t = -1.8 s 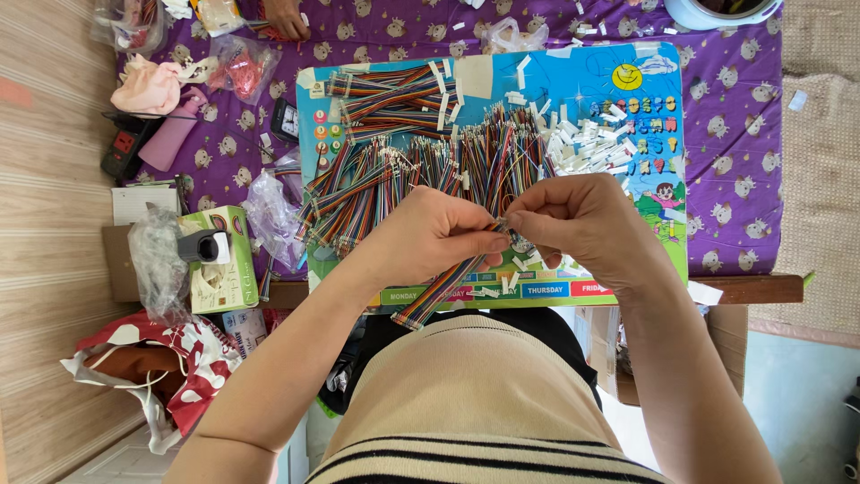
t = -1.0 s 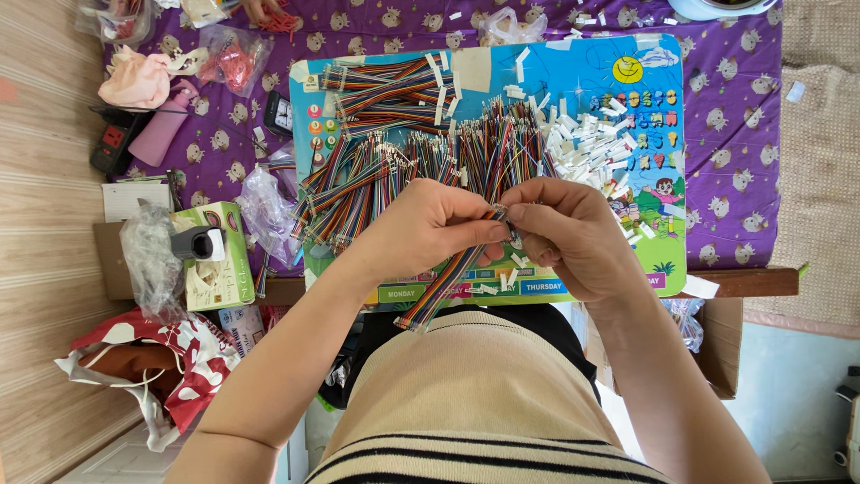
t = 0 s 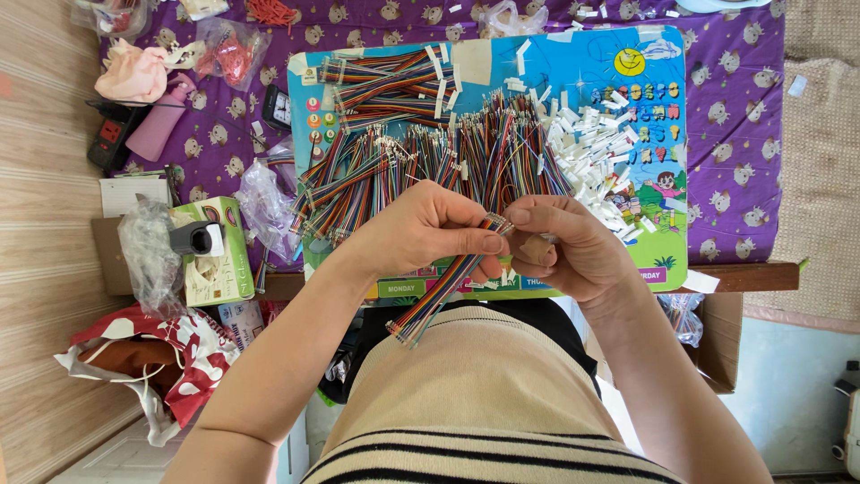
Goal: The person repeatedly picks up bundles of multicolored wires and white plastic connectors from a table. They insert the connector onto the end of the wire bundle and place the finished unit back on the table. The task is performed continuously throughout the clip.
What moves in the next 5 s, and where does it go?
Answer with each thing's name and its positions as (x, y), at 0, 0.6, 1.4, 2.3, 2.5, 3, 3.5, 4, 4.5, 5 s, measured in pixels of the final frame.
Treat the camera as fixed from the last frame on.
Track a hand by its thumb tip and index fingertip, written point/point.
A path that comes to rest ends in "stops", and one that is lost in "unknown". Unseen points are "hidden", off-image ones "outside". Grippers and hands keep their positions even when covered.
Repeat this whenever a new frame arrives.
multicolored wire bundle: (449, 280) (447, 277) (446, 274) (429, 265) (431, 276) (430, 280) (410, 272) (409, 266) (405, 267) (401, 269)
white plastic connector: hidden hidden hidden (496, 224) (494, 233) (480, 248) (492, 251) (493, 250) (488, 249) (486, 251)
left hand: (498, 244)/(501, 256) (494, 231)/(494, 241) (493, 228)/(498, 239) (471, 236)/(478, 242) (474, 252)/(483, 259) (471, 266)/(478, 272) (468, 262)/(464, 274) (468, 263)/(465, 273) (467, 265)/(463, 272) (463, 265)/(454, 271)
right hand: (523, 208)/(530, 224) (513, 204)/(494, 217) (505, 199)/(496, 202) (503, 224)/(488, 199) (502, 242)/(489, 220) (498, 262)/(483, 247) (514, 250)/(499, 236) (510, 249)/(497, 240) (505, 245)/(493, 236) (500, 249)/(492, 241)

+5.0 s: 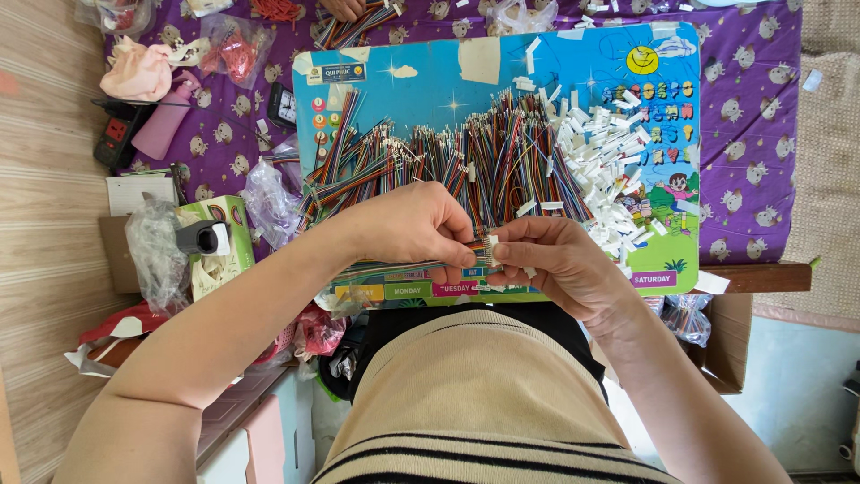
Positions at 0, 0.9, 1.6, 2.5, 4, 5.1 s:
multicolored wire bundle: (406, 269) (411, 266) (419, 245) (424, 241) (384, 74) (384, 74)
white plastic connector: (492, 250) (482, 250) (488, 230) (489, 236) (440, 62) (440, 62)
left hand: (469, 264)/(459, 270) (464, 259)/(449, 275) (472, 242)/(453, 253) (469, 235)/(462, 232) (443, 220)/(414, 217) (414, 210)/(407, 192)
right hand: (506, 248)/(497, 240) (486, 255)/(481, 248) (497, 234)/(490, 225) (499, 238)/(491, 231) (594, 119)/(624, 90) (647, 67)/(637, 100)

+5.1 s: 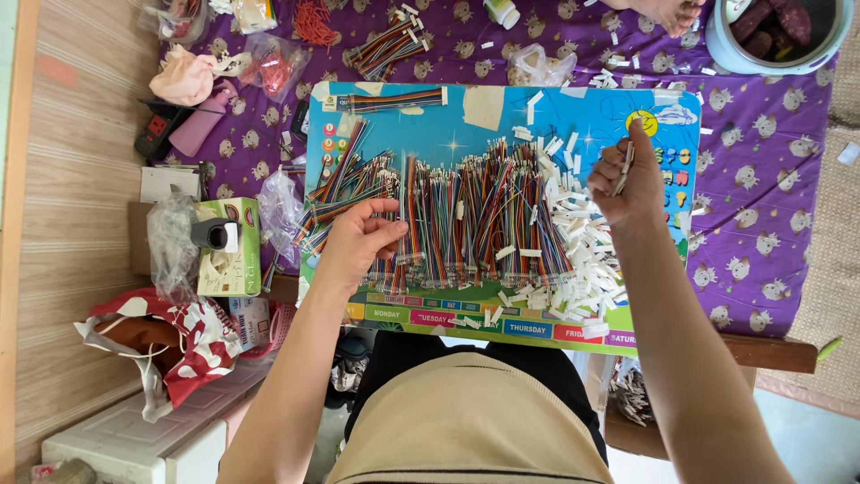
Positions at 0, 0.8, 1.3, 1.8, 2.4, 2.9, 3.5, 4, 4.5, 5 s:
multicolored wire bundle: (406, 215) (451, 202) (431, 236) (432, 286) (435, 291) (434, 292) (429, 288) (416, 295) (408, 281) (403, 286)
handful of white connectors: (623, 168) (496, 305) hidden hidden (514, 248) (512, 240) hidden hidden hidden (486, 271)
left hand: (402, 224)/(400, 207) (463, 242)/(462, 254) (420, 185)/(439, 186) (466, 247)/(471, 252) (469, 252)/(472, 259) (470, 250)/(472, 259) (461, 245)/(468, 250) (455, 253)/(460, 260) (448, 238)/(458, 248) (442, 259)/(453, 264)
right hand: (641, 117)/(630, 147) (477, 269)/(481, 296) (452, 302)/(466, 333) (481, 223)/(468, 231) (476, 237)/(469, 232) (479, 230)/(472, 232) (481, 210)/(465, 229) (478, 218)/(462, 243) (472, 213)/(454, 233) (483, 235)/(462, 230)

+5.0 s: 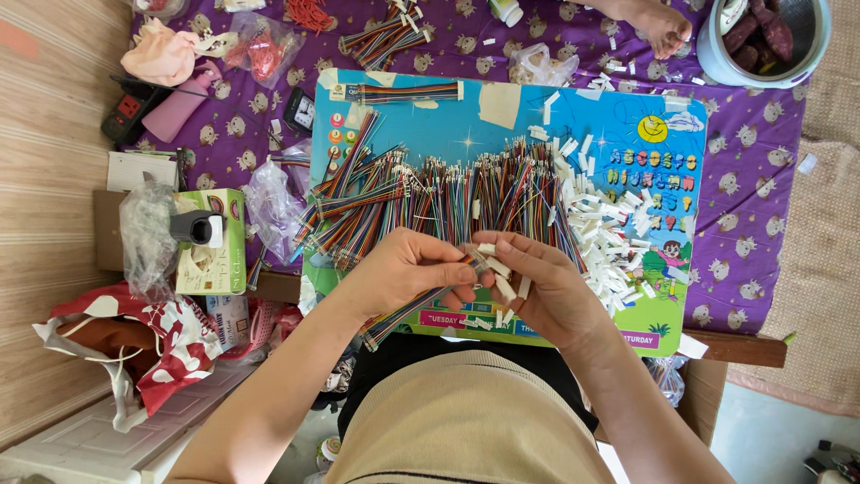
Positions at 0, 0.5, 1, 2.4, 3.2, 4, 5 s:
multicolored wire bundle: (423, 298) (417, 295) (402, 292) (417, 288) (422, 284) (424, 286) (443, 256)
white plastic connector: (486, 250) (481, 270) (483, 280) (489, 287) (489, 282) (489, 281) (494, 257)
handful of white connectors: (508, 282) (503, 303) (524, 303) (532, 311) (528, 309) (523, 284) (528, 272)
left hand: (469, 272)/(478, 277) (466, 274)/(473, 277) (458, 295)/(454, 303) (468, 304)/(461, 311) (465, 300)/(455, 309) (466, 298)/(456, 304) (472, 273)/(454, 280)
right hand: (507, 246)/(481, 239) (488, 271)/(475, 268) (494, 281)/(486, 272) (501, 290)/(492, 280) (496, 287)/(486, 275) (489, 290)/(486, 281) (493, 265)/(489, 257)

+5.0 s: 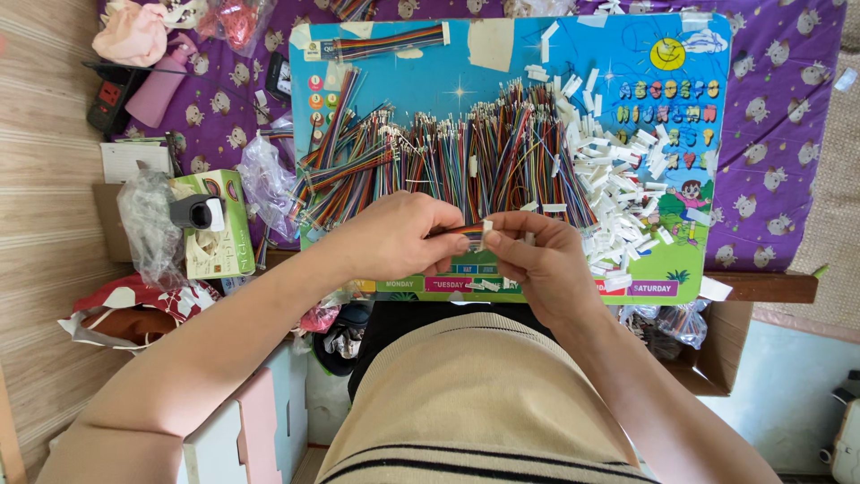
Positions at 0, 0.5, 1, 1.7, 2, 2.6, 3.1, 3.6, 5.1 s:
multicolored wire bundle: (419, 242) (387, 123) (371, 55) stops
multicolored wire bundle: (349, 168) (357, 179) (365, 190) (453, 208) (487, 192) (452, 225) (450, 280) (443, 283) (408, 291)
white plastic connector: (486, 230) (460, 146) (429, 51) stops
handful of white connectors: (528, 239) hidden hidden hidden hidden hidden hidden hidden (511, 256)
left hand: (467, 246)/(449, 255) (446, 134)/(434, 142) (367, 188)/(358, 180) (479, 224)/(475, 237) (490, 222)/(474, 231) (441, 150)/(456, 151) (493, 232)/(492, 237) (490, 232)/(487, 245) (465, 259)/(472, 269)
right hand: (491, 235)/(486, 226) (502, 198)/(494, 206) (491, 210)/(477, 223) (492, 250)/(464, 265) (483, 259)/(483, 284) (468, 277)/(477, 303) (498, 201)/(488, 211) (497, 203)/(485, 210) (499, 244)/(482, 217)

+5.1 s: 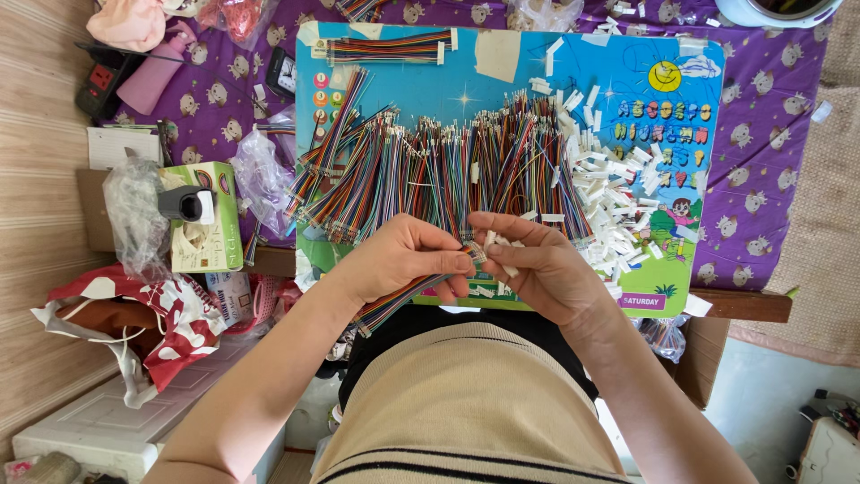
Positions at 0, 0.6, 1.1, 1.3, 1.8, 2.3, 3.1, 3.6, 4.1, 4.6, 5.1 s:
multicolored wire bundle: (410, 289) (412, 289) (400, 284) (399, 283) (398, 281) (397, 278) (404, 286) (402, 272) (421, 247) (422, 235) (425, 233)
white plastic connector: (490, 242) (487, 259) (489, 266) (488, 268) (488, 268) (486, 265) (483, 255) (480, 253) (487, 236) (488, 229) (492, 230)
left hand: (464, 261)/(470, 272) (475, 271)/(479, 281) (470, 278)/(465, 290) (471, 278)/(465, 292) (471, 280)/(464, 293) (468, 275)/(465, 287) (471, 269)/(465, 283) (464, 262)/(451, 278) (470, 247)/(449, 256) (464, 240)/(463, 227) (466, 244)/(467, 232)
right hand: (497, 248)/(481, 221) (497, 263)/(487, 243) (505, 265)/(492, 253) (506, 268)/(493, 254) (503, 268)/(491, 255) (498, 265)/(487, 263) (491, 262)/(487, 258) (483, 260)/(482, 257) (494, 243)/(489, 238) (501, 232)/(495, 230) (501, 232)/(498, 230)

